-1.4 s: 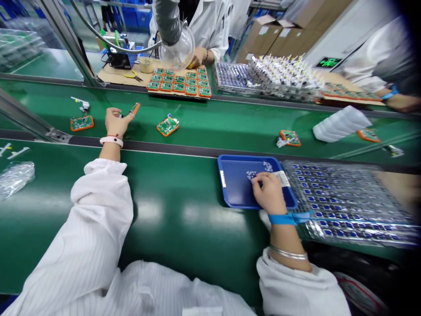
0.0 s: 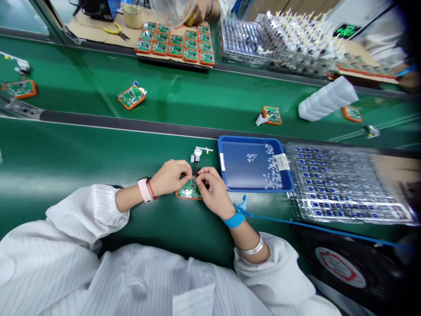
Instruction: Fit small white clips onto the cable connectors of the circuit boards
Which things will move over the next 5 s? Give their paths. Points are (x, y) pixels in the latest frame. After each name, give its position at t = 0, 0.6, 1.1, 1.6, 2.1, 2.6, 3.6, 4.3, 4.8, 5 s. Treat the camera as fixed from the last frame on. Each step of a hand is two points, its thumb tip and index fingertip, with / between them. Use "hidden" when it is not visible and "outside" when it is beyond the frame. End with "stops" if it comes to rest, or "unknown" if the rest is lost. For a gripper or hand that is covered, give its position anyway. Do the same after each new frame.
green circuit board in orange case: (189, 189) (194, 188) (192, 188) (190, 189) (190, 189) (190, 192) (146, 91) (122, 92) stops
green circuit board in orange case: (272, 115) (272, 115) (272, 115) (272, 115) (272, 115) (272, 115) (272, 115) (216, 101) (189, 180) (186, 183)
left hand: (191, 177)/(191, 181) (194, 184)/(196, 182) (194, 182)/(194, 182) (194, 182)/(195, 182) (192, 180)/(193, 184) (191, 179)/(190, 181) (151, 101)/(141, 85) (189, 105)/(185, 106) (180, 169)/(177, 172) (183, 173)/(185, 172)
right hand: (198, 180)/(197, 185) (257, 161)/(256, 164) (253, 162)/(252, 165) (201, 180)/(199, 184) (198, 182)/(197, 186) (197, 181)/(196, 187) (256, 159)/(253, 162) (254, 160)/(252, 162) (229, 168)/(227, 172) (196, 179)/(195, 183)

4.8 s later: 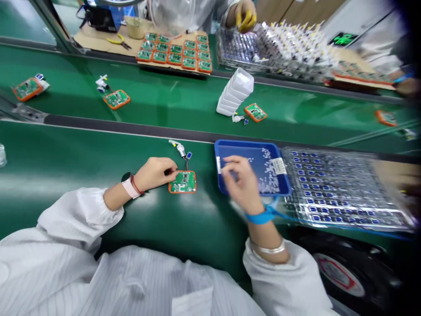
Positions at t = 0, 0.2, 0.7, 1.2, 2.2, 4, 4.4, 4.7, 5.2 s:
green circuit board in orange case: (183, 182) (180, 185) (180, 187) (183, 184) (183, 185) (118, 99) (101, 93) stops
green circuit board in orange case: (256, 112) (256, 112) (256, 112) (256, 112) (256, 112) (256, 112) (256, 112) (181, 95) (191, 158)
left hand: (177, 172)/(174, 174) (180, 175)/(182, 175) (185, 178)/(186, 182) (185, 177)/(188, 170) (190, 178)/(192, 179) (122, 107)/(111, 100) (182, 113)/(173, 113) (174, 102)/(167, 109) (183, 148)/(182, 143)
right hand: (224, 170)/(222, 174) (192, 181)/(191, 185) (190, 179)/(189, 183) (226, 166)/(224, 169) (201, 178)/(200, 183) (254, 158)/(251, 162) (250, 160)/(250, 164) (250, 160)/(249, 164) (231, 164)/(229, 168)

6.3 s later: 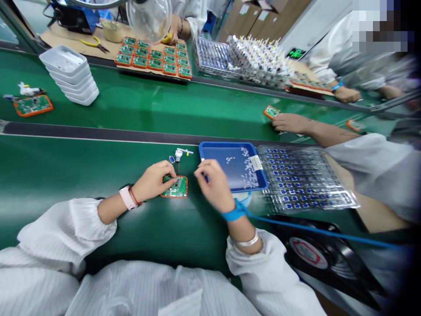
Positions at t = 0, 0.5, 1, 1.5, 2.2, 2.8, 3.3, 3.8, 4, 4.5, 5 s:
green circuit board in orange case: (175, 186) (177, 187) (177, 189) (179, 188) (177, 188) (151, 99) (13, 102) stops
green circuit board in orange case: hidden hidden hidden hidden hidden (196, 66) (196, 66) (172, 178) (172, 189) stops
left hand: (176, 179)/(176, 180) (176, 181)/(176, 180) (181, 181)/(183, 182) (179, 180)/(177, 183) (178, 201)/(180, 177) (148, 109)/(135, 100) (163, 138)/(158, 122) (173, 188)/(179, 168) (176, 188)/(180, 181) (176, 182)/(177, 185) (176, 181)/(177, 177)
right hand: (200, 171)/(198, 177) (230, 163)/(229, 167) (185, 181)/(183, 187) (184, 181)/(182, 185) (206, 169)/(202, 173) (249, 175)/(248, 177) (248, 176)/(248, 180) (218, 171)/(216, 174) (181, 180)/(179, 182) (181, 181)/(181, 186) (194, 173)/(192, 177)

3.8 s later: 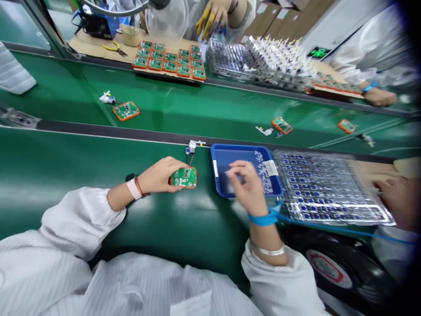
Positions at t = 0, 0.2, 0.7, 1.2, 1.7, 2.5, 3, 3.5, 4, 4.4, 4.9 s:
green circuit board in orange case: (184, 177) (183, 188) (182, 189) (185, 188) (191, 186) (186, 188) (187, 189) (188, 188) (188, 189) (204, 168) (152, 106)
left hand: (183, 188)/(190, 168) (186, 187)/(190, 181) (186, 181)/(187, 185) (186, 181)/(187, 177) (187, 181)/(189, 177) (189, 181)/(190, 184) (186, 179)/(186, 183) (190, 182)/(189, 185) (187, 181)/(186, 180) (190, 179)/(192, 153) (157, 111)/(152, 99)
right hand: (230, 173)/(228, 177) (192, 180)/(190, 182) (191, 182)/(191, 186) (205, 174)/(203, 178) (250, 161)/(250, 164) (192, 181)/(192, 185) (194, 181)/(193, 186) (192, 182)/(192, 186) (195, 179)/(193, 185) (252, 159)/(251, 162) (247, 161)/(245, 165)

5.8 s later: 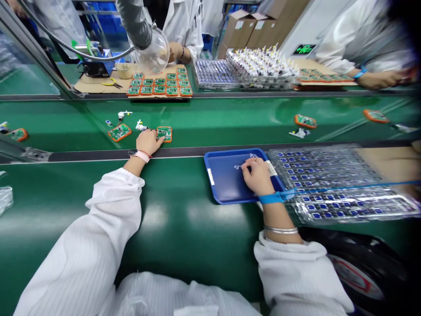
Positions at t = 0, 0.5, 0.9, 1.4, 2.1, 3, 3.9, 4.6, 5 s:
green circuit board in orange case: (164, 134) (170, 169) (176, 204) (176, 204) (182, 201) (177, 203) (185, 196) (147, 133) (147, 133)
left hand: (164, 138)/(156, 142) (166, 158)/(160, 158) (185, 197)/(186, 197) (185, 195)/(185, 199) (190, 217)/(185, 196) (188, 196)/(189, 198) (188, 206)/(193, 178) (180, 129)/(171, 121) (229, 140)/(227, 131)
right hand: (243, 167)/(241, 170) (225, 173)/(222, 177) (191, 195)/(190, 199) (189, 196)/(189, 201) (241, 167)/(242, 170) (192, 196)/(192, 200) (244, 167)/(244, 170) (241, 169)/(241, 172) (241, 169)/(239, 172)

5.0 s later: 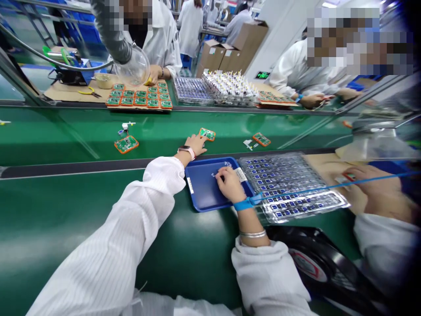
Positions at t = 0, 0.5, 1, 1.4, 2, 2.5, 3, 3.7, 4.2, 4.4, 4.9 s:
green circuit board in orange case: (207, 134) (168, 149) (153, 152) (142, 209) (139, 221) (139, 221) (142, 217) (139, 220) (141, 221) (140, 224) (131, 202)
left hand: (207, 150)/(205, 141) (161, 142)/(159, 139) (161, 153)/(155, 137) (160, 213)/(162, 195) (165, 208)/(166, 210) (163, 206)/(164, 210) (163, 208)/(165, 207) (166, 207)/(169, 208) (164, 207)/(166, 211) (163, 206)/(164, 210) (164, 202)/(162, 176)
right hand: (217, 176)/(217, 179) (217, 176)/(217, 179) (214, 174)/(214, 176) (177, 199)/(176, 204) (168, 208)/(168, 212) (169, 207)/(169, 212) (219, 175)/(220, 178) (169, 205)/(169, 210) (170, 206)/(170, 212) (169, 207)/(168, 213) (217, 171)/(219, 175)

